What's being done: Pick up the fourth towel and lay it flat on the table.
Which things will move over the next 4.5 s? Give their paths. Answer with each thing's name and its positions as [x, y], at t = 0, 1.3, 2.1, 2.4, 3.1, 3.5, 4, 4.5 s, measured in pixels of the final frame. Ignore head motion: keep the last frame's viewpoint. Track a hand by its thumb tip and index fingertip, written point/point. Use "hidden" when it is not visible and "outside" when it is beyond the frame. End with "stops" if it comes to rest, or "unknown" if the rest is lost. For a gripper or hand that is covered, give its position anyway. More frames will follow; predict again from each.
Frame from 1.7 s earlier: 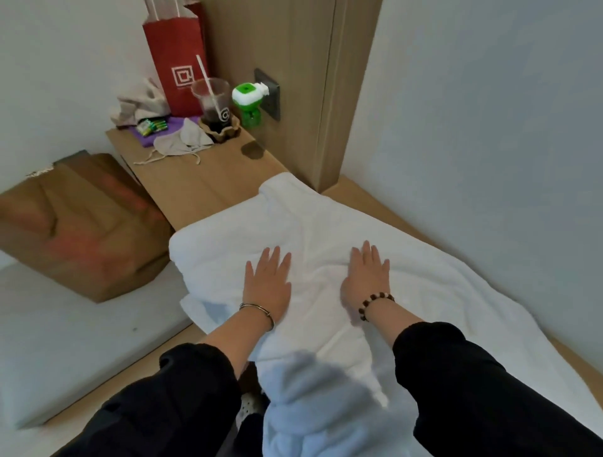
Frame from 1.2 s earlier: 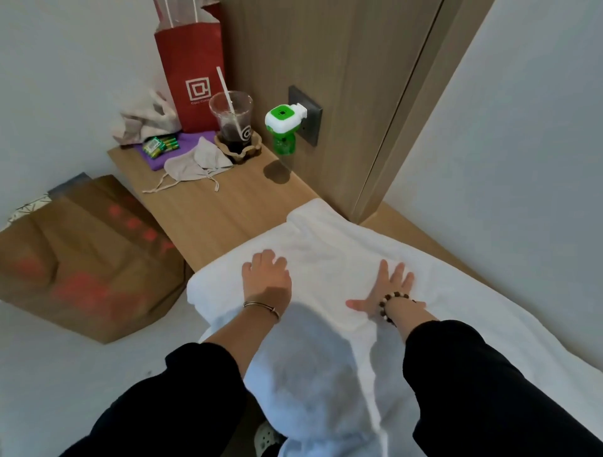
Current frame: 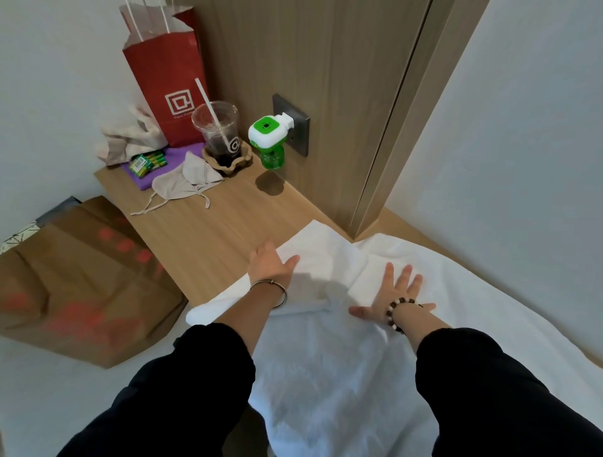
white towel: [363, 358] [434, 409] [404, 445] outside outside outside [481, 456] [447, 444]
left hand: [296, 255]/[269, 237] [446, 359]/[440, 326] [269, 391]/[276, 376] outside outside outside outside/[458, 413] outside/[478, 398]
right hand: [347, 312]/[392, 265] [559, 301]/[533, 309] [434, 352]/[426, 342] [538, 337]/[518, 328] outside outside/[579, 453] [517, 424]/[524, 379] [543, 375]/[525, 359]

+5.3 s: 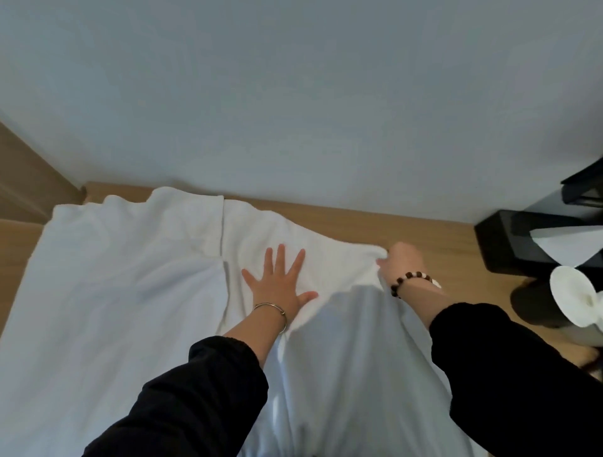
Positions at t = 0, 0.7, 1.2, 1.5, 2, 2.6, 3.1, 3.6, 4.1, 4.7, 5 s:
white towel: [236, 311] [241, 308] [242, 299] [226, 298] [213, 320] [234, 297] [216, 304] [221, 327] [218, 340] [214, 344] [212, 346]
left hand: [316, 288]/[299, 247] [332, 290]/[328, 253] [322, 296]/[325, 262] [294, 280]/[299, 268] [218, 268]/[215, 264] [227, 225]/[212, 219] [235, 214]/[245, 214] [249, 229]/[256, 236] [246, 246]/[253, 238] [246, 254]/[247, 251] [242, 252]/[247, 251]
right hand: [381, 258]/[390, 260] [377, 277]/[386, 259] [404, 282]/[406, 258] [378, 253]/[374, 233] [302, 170]/[307, 145] [272, 216]/[276, 227] [276, 215]/[269, 226] [264, 229]/[261, 229] [267, 234]/[258, 249] [254, 246]/[255, 241] [246, 246]/[237, 237]

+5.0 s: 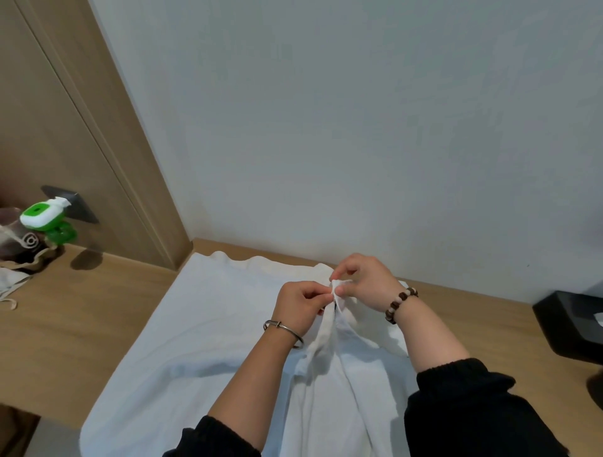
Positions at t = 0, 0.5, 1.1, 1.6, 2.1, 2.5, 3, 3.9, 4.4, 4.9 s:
white towel: [301, 372] [311, 376] [319, 343] [289, 177] outside [354, 99] [341, 169] [343, 241] [354, 259] [354, 261]
left hand: [328, 296]/[333, 295] [339, 294]/[330, 309] [285, 255]/[283, 273] outside outside outside [284, 20]/[297, 17] [327, 125]/[335, 142] [318, 140]/[319, 133] [303, 192]/[309, 190]
right hand: [333, 290]/[331, 281] [327, 281]/[328, 272] [307, 215]/[306, 209] outside unknown

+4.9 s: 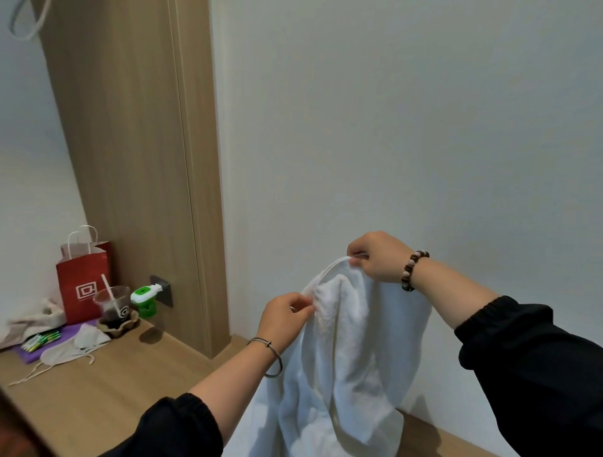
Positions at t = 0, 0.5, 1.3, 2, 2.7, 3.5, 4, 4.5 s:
white towel: [339, 367] [340, 373] [348, 372] [339, 386] [335, 381] [344, 378] [344, 383] [348, 385]
left hand: [312, 308]/[316, 307] [318, 292]/[310, 298] [336, 308]/[332, 306] [328, 313]/[327, 310] [317, 312]/[306, 317] [329, 306]/[323, 303] [318, 311]/[319, 309] [334, 318]/[325, 316]
right hand: [352, 257]/[363, 262] [355, 264]/[356, 270] [348, 268]/[366, 277] [357, 304]/[360, 308] [339, 271]/[338, 278] [345, 261]/[340, 262] [349, 261]/[351, 269] [350, 269]/[350, 277]

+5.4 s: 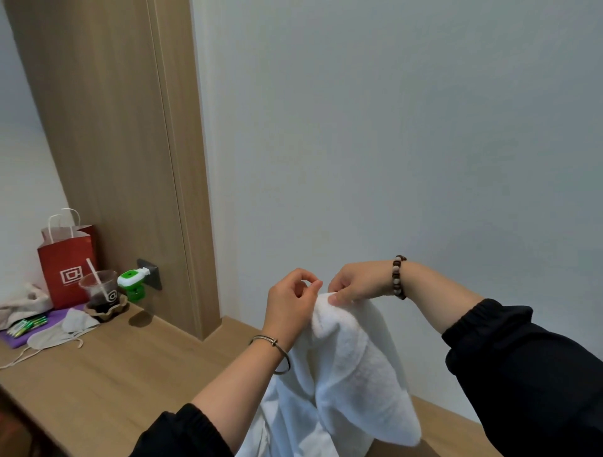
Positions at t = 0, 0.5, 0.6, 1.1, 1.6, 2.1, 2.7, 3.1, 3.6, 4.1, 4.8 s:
white towel: [330, 382] [325, 377] [324, 376] [320, 383] [316, 380] [318, 385] [317, 388] [319, 299] [360, 119] [372, 150] [343, 239]
left hand: [317, 281]/[317, 287] [312, 297]/[288, 306] [309, 294]/[286, 302] [306, 317]/[286, 321] [306, 326]/[297, 326] [296, 306]/[302, 303] [310, 316]/[304, 330] [290, 178]/[291, 185] outside outside [299, 118]/[273, 118]
right hand: [329, 303]/[345, 306] [317, 271]/[328, 277] [317, 267]/[323, 273] [325, 263]/[322, 266] [327, 251]/[332, 259] [326, 252]/[332, 259] [335, 255]/[340, 263] [366, 166]/[367, 175] outside outside [471, 78]/[470, 86]

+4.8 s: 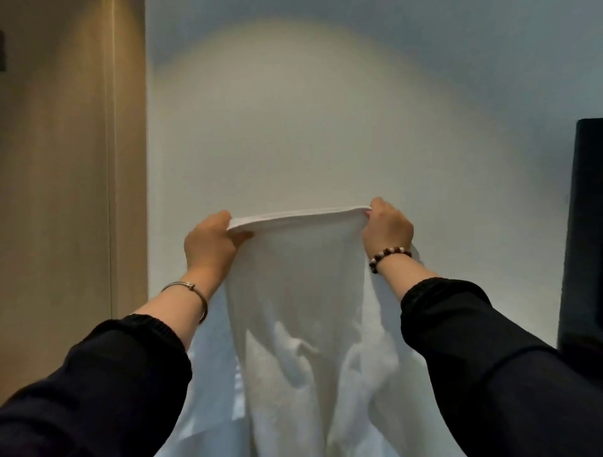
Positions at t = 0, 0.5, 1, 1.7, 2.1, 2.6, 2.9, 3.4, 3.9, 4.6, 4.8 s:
white towel: [301, 344] [290, 426] outside outside outside outside outside [270, 407] [261, 394] outside outside
left hand: [253, 239]/[230, 239] [204, 332]/[208, 330] [302, 413]/[300, 392] outside/[248, 454] [269, 395]/[261, 408] [259, 341]/[256, 360] [217, 350]/[215, 371] [190, 264]/[195, 282] [209, 289]/[213, 291] [223, 320]/[215, 328] [196, 326]/[190, 334]
right hand: [376, 211]/[376, 214] [388, 299]/[379, 295] [287, 370]/[286, 370] [309, 404]/[321, 402] [309, 438]/[321, 441] [302, 446]/[312, 435] outside [336, 270]/[323, 264] [280, 275]/[296, 279] [317, 353]/[309, 360] [355, 376]/[352, 387]

